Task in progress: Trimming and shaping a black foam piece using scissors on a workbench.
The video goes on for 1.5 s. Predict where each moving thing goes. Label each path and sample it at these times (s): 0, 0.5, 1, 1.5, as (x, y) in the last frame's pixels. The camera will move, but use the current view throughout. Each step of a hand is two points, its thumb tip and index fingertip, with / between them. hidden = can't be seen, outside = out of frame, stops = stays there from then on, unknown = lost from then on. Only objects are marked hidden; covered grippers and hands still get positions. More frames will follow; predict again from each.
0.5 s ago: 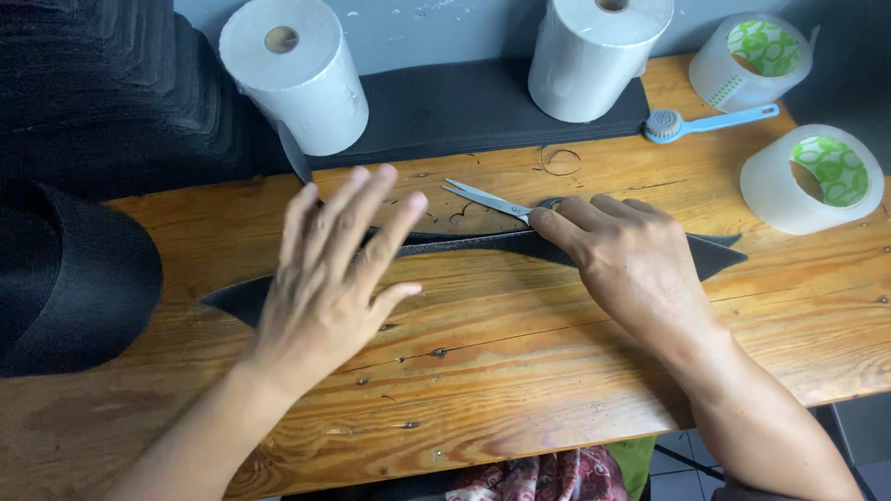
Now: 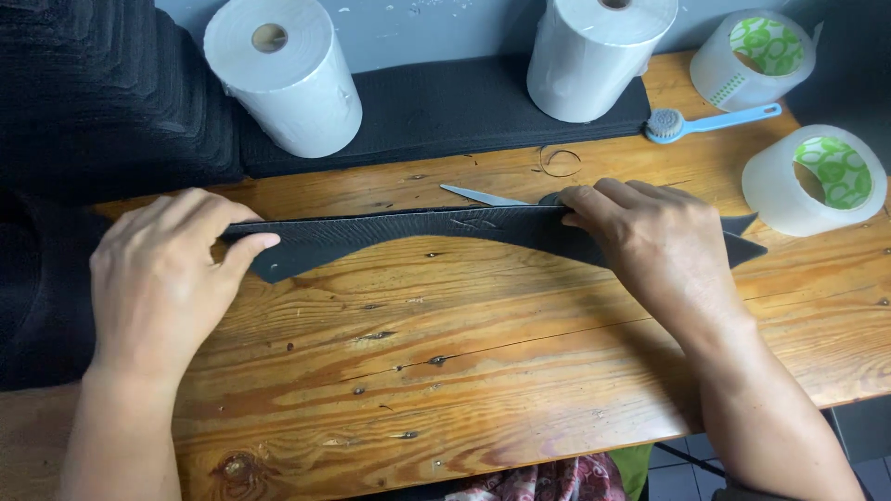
black foam strips with logo cutout: (480, 224) (468, 204) (444, 198) (440, 201)
left hand: (271, 234)/(243, 231) (250, 216)/(237, 205) (224, 205)/(203, 206) (213, 204)/(195, 215)
right hand: (569, 214)/(576, 203) (558, 193)/(573, 183) (644, 181)/(659, 156) (650, 183)/(637, 149)

